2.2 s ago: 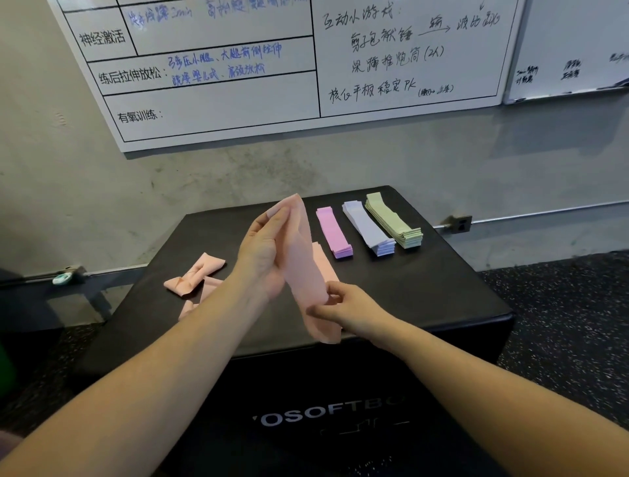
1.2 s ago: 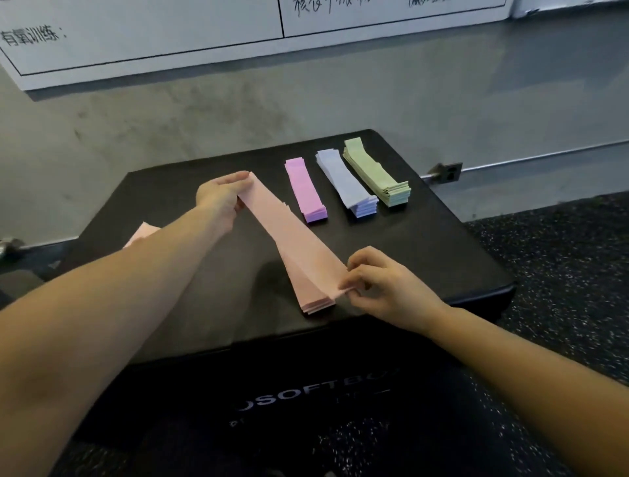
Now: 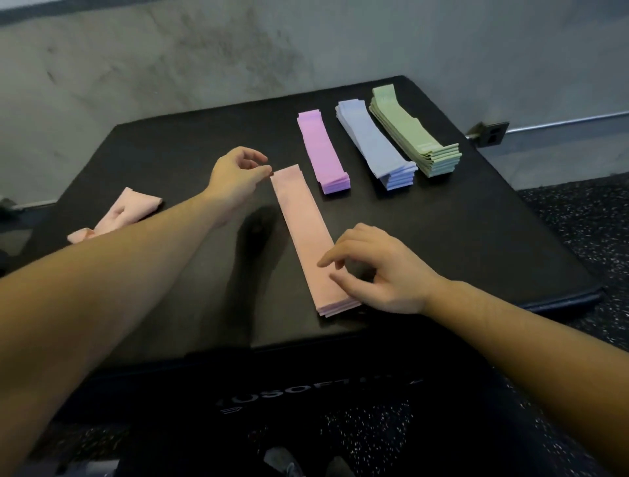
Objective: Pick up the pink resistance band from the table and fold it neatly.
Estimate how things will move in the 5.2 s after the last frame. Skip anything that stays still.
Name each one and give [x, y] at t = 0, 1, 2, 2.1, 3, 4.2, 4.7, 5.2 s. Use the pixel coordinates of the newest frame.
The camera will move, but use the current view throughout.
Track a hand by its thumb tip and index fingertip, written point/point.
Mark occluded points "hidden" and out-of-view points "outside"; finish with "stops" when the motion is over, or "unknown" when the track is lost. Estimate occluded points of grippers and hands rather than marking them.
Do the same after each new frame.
peach resistance band: hidden outside hidden hidden hidden [327, 302] [315, 234] [319, 228]
left hand: [268, 163]/[264, 156] [101, 250]/[100, 255] [86, 146]/[86, 160] [101, 178]/[111, 173] [92, 159]/[127, 97] [237, 119]/[228, 103] [268, 155]/[265, 142] [287, 172]/[283, 160]
right hand: [329, 270]/[319, 264] [215, 267]/[188, 266] [217, 163]/[257, 171] [225, 202]/[264, 175] [336, 278]/[318, 282] [396, 324]/[401, 313] [360, 307]/[349, 293] [336, 304]/[325, 300]

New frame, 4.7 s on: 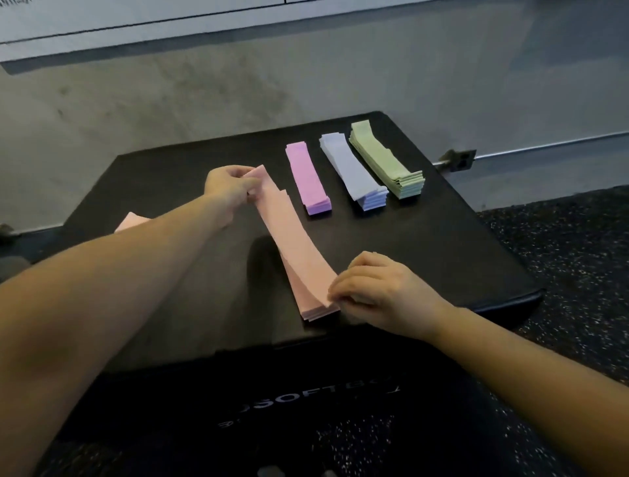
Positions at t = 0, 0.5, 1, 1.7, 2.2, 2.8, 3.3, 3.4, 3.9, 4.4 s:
peach resistance band: [293, 241] [304, 230] [251, 326] stops
peach resistance band: [131, 222] [131, 222] [131, 222] [122, 238] [148, 255] [228, 302] [248, 288] [258, 212] [277, 213] [282, 316]
left hand: [260, 183]/[258, 172] [277, 197]/[274, 187] [217, 206]/[218, 197] [99, 253]/[108, 250] [108, 226]/[126, 226] [153, 256]/[165, 244] [130, 173]/[169, 197] [121, 157]/[146, 175] [131, 168]/[98, 204] [124, 305]/[168, 277]
right hand: [337, 308]/[328, 296] [319, 308]/[310, 306] [293, 260]/[280, 252] [212, 258]/[195, 251] [173, 247]/[163, 215] [243, 202]/[208, 175] [292, 229]/[314, 221] [296, 235]/[336, 239] [298, 260]/[295, 247] [365, 203]/[369, 209]

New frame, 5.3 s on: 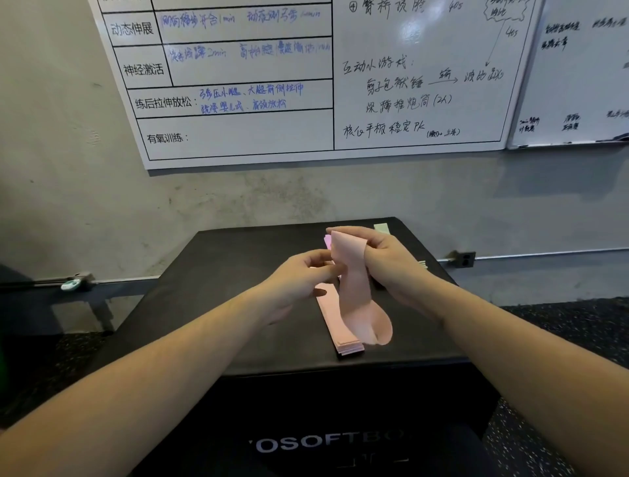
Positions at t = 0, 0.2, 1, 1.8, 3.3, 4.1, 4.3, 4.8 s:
peach resistance band: [356, 290] [356, 292] [331, 273] [339, 269] [337, 288] [336, 302] [336, 302] [312, 286]
stack of peach resistance bands: [334, 322] [334, 322] [334, 322] [334, 322] [334, 322] [337, 305] [336, 305] [312, 291]
left hand: [347, 266]/[348, 261] [343, 262]/[347, 262] [301, 223]/[297, 218] [271, 248]/[272, 240] [314, 257]/[311, 257] [318, 273]/[311, 265] [319, 272]/[316, 267] [302, 261]/[301, 252]
right hand: [344, 241]/[327, 229] [349, 235]/[335, 224] [343, 289]/[340, 305] [410, 286]/[419, 284] [359, 327]/[356, 320] [358, 351]/[347, 344] [356, 343]/[347, 339] [324, 327]/[316, 322]

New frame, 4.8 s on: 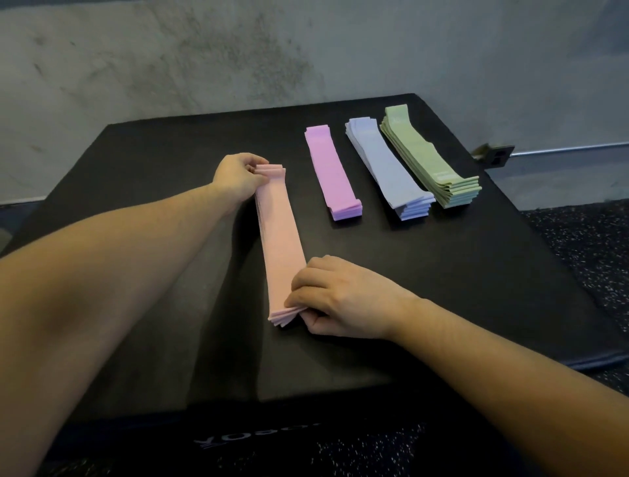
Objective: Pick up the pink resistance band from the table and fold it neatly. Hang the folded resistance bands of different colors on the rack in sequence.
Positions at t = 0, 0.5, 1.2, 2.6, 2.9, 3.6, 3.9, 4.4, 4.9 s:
stack of peach resistance bands: [281, 245] [286, 257] stops
green resistance band: hidden hidden hidden hidden hidden [157, 288] [177, 283] [114, 283] [186, 264]
peach resistance band: hidden hidden hidden hidden outside [164, 306] [233, 291] [183, 299] [183, 299]
left hand: [266, 177]/[265, 161] [222, 169]/[215, 162] outside unknown
right hand: [304, 312]/[291, 301] [279, 307]/[262, 283] outside unknown

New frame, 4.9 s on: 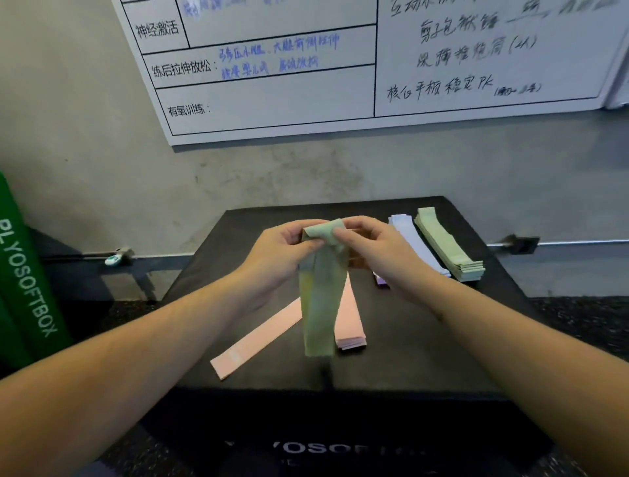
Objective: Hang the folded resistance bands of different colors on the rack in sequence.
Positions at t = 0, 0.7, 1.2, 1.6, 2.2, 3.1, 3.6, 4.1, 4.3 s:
green resistance band: [322, 287] [410, 250] [456, 224] [459, 227] [448, 245] stops
peach resistance band: [263, 336] [263, 336] [263, 336] [263, 336] [263, 336] [263, 336] [276, 343] [293, 315] [294, 292]
left hand: [322, 242]/[333, 227] [395, 188]/[405, 193] [429, 160]/[435, 162] [433, 190]/[431, 185] [424, 215]/[425, 207] [319, 287]/[322, 277] [318, 289]/[321, 288] [305, 262]/[297, 257] [297, 240]/[293, 232]
right hand: [335, 231]/[332, 225] [417, 246]/[419, 229] [480, 263]/[483, 247] [483, 247]/[479, 246] [470, 261]/[469, 262] [368, 268]/[370, 269] [349, 294]/[348, 295] [314, 292]/[326, 279] [292, 300]/[300, 281]

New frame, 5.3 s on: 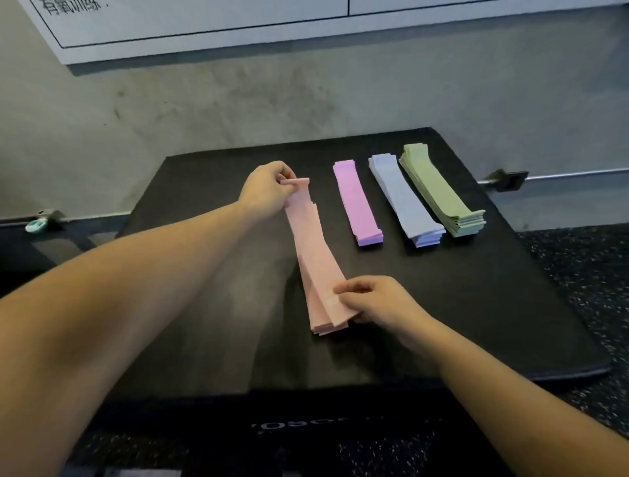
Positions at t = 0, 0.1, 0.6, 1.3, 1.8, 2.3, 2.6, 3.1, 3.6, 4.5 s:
peach resistance band: [316, 251] [315, 257] [317, 269] [317, 252] stops
pink resistance band: hidden hidden hidden outside outside outside outside outside [214, 304] [226, 314]
left hand: [296, 185]/[294, 182] [300, 188]/[298, 186] [310, 209]/[304, 197] [108, 375]/[98, 371] outside outside outside outside [192, 343]/[204, 335] [223, 277]/[226, 271]
right hand: [339, 297]/[332, 291] [331, 292]/[326, 288] [321, 301]/[324, 295] [164, 367]/[182, 358] outside outside outside [59, 389]/[2, 423] [237, 279]/[220, 273] [249, 275]/[232, 251]

